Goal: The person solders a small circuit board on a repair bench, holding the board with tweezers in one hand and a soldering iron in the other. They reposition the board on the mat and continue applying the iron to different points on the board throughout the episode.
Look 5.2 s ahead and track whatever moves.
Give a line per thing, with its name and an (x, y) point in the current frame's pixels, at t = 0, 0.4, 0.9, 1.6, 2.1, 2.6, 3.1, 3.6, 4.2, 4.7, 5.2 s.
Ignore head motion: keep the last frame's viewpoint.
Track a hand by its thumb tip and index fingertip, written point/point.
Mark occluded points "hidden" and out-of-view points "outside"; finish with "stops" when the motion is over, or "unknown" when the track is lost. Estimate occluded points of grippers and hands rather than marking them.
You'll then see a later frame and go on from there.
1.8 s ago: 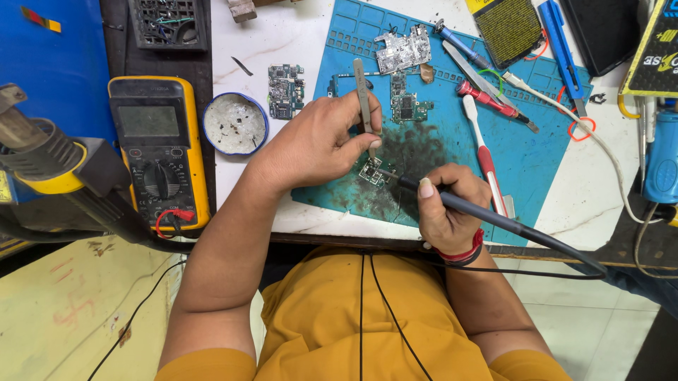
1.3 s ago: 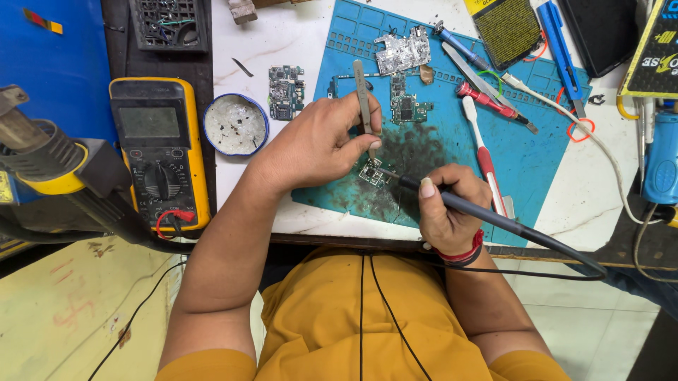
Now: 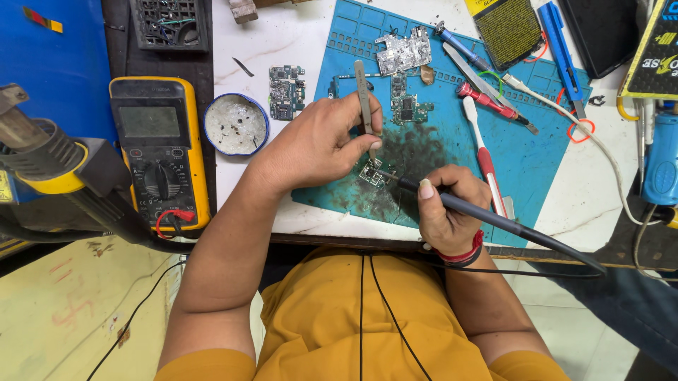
soldering iron with dark gray handle: (466, 208) (467, 209) (466, 209) (469, 206) (461, 217) (452, 215) stops
right hand: (424, 181)/(431, 187) (428, 181)/(433, 185) (425, 181)/(431, 186) (449, 187)/(459, 170) (420, 189)/(426, 185) (409, 187)/(417, 185) stops

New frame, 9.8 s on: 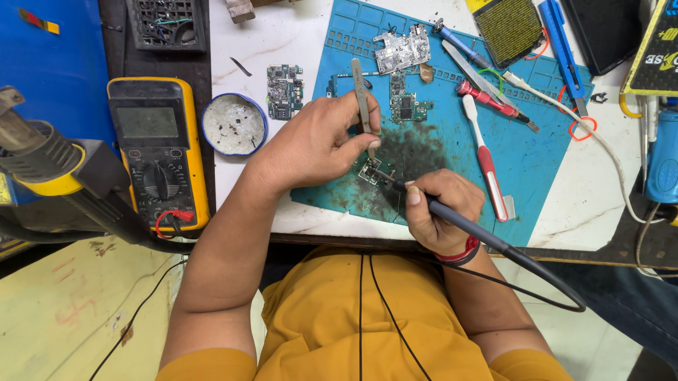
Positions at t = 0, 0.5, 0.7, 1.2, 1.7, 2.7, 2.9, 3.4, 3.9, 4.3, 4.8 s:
metal tweezers: (363, 107) (362, 104) (355, 95) (269, 154) (269, 151) (310, 160) (318, 165) (319, 167) (319, 166) (318, 166) (322, 170)
soldering iron with dark gray handle: (452, 216) (457, 212) (441, 198) (394, 185) (381, 185) (458, 216) (458, 216) (453, 216) stops
small green circuit board: (375, 171) (375, 171) (375, 171) (372, 161) (355, 162) (381, 171) stops
left hand: (373, 143)/(371, 121) (374, 139)/(371, 118) (366, 130)/(360, 112) (296, 150)/(279, 143) (298, 145)/(279, 138) (345, 159)/(330, 152) (350, 165)/(336, 159) (351, 167)/(337, 161) (351, 167)/(337, 161) (351, 166)/(338, 161) (353, 171)/(339, 166)
right hand: (411, 183)/(419, 189) (418, 178)/(423, 176) (414, 164)/(419, 150) (363, 178)/(379, 156) (364, 174)/(364, 147) (410, 183)/(417, 173) (415, 183)/(420, 185) (406, 183)/(414, 187) stops

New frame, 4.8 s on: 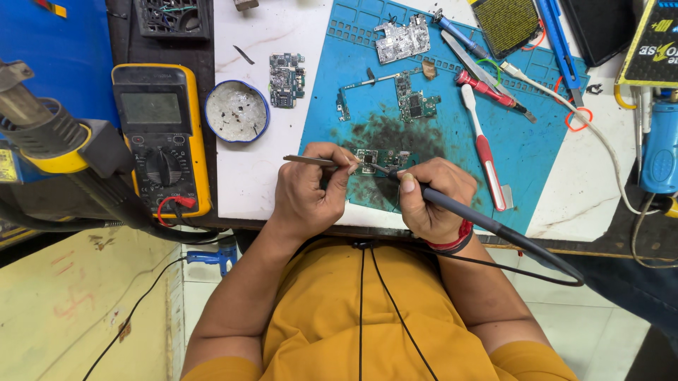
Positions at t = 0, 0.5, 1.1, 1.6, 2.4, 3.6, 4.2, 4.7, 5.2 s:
soldering iron with dark gray handle: (451, 205) (450, 206) (450, 207) (449, 207) (447, 207) (447, 206) (447, 207) (451, 207) (420, 199)
left hand: (353, 163)/(339, 157) (353, 161)/(340, 156) (353, 162)/(339, 156) (353, 162)/(339, 156) (352, 161)/(338, 156) (351, 161)/(338, 156) (351, 161)/(338, 156) (350, 160)/(337, 155) (345, 152)/(333, 148)
right hand: (405, 172)/(412, 178) (404, 173)/(411, 177) (404, 173)/(412, 178) (403, 174)/(411, 178) (401, 173)/(410, 178) (400, 174)/(408, 177) (401, 173)/(409, 178) (409, 171)/(412, 165) (388, 164)/(399, 147)

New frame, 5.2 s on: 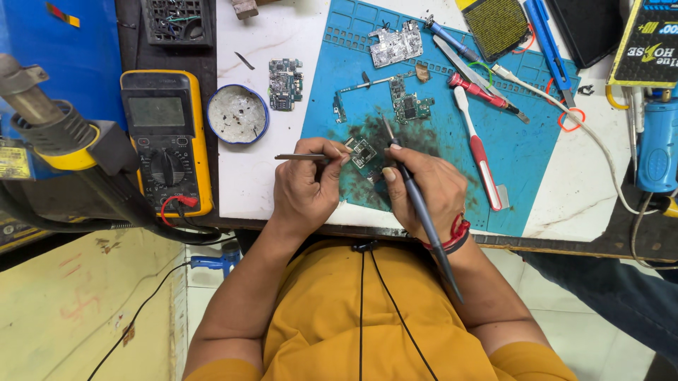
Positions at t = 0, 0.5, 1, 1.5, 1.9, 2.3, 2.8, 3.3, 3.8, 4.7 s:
soldering iron with dark gray handle: (417, 200) (435, 211) stops
right hand: (386, 166)/(396, 149) (398, 176)/(405, 182) stops

